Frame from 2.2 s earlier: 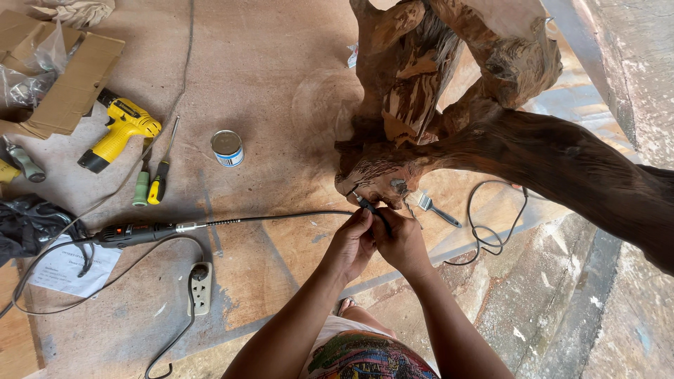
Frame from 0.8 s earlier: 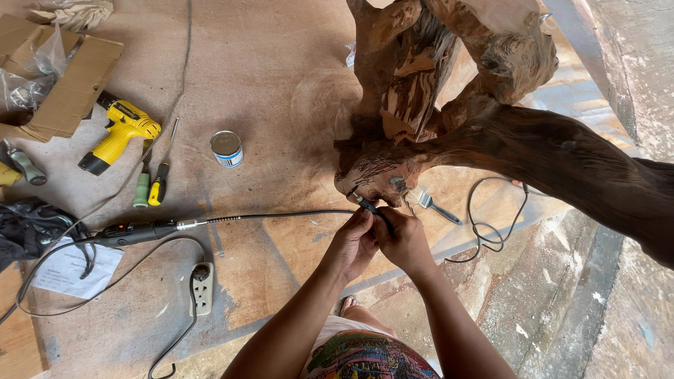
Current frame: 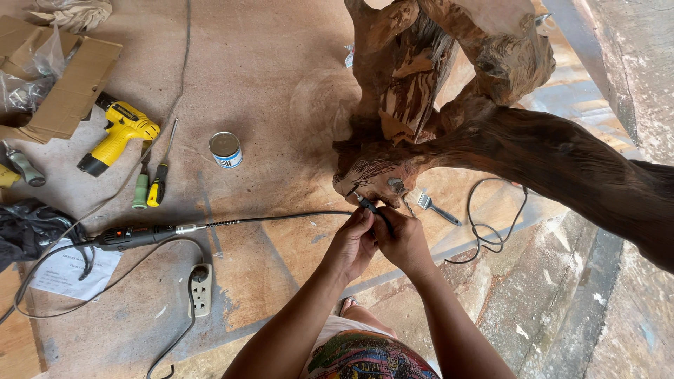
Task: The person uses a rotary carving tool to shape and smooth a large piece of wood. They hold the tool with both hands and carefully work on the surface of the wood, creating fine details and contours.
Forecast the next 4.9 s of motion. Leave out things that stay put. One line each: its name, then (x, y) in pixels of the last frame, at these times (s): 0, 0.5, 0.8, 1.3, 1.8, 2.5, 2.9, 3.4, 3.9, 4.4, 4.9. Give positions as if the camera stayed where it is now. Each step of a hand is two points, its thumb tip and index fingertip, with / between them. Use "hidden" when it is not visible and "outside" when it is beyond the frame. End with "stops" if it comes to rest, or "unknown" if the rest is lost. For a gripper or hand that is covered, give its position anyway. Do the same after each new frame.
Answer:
black rotary carving handpiece: (372, 207) (374, 207) (375, 207) (378, 206) (378, 205) (382, 203) (383, 203) (387, 201) (383, 204) (384, 202) (389, 201)
left hand: (370, 211)/(376, 203) (371, 209)/(378, 201) (373, 207)/(378, 202) (374, 209)/(375, 206) (375, 208)/(380, 204) (379, 206)/(380, 203) (380, 203)/(381, 198) (384, 202)/(383, 196) (383, 205)/(384, 196) (383, 204)/(383, 198) (388, 203)/(385, 194)
right hand: (376, 217)/(377, 228) (378, 215)/(379, 228) (378, 215)/(380, 228) (381, 213)/(382, 228) (380, 212)/(383, 230) (388, 213)/(390, 227) (390, 212)/(389, 225) (392, 211)/(391, 223) (390, 211)/(392, 228) (390, 210)/(393, 226) (395, 209)/(393, 223)

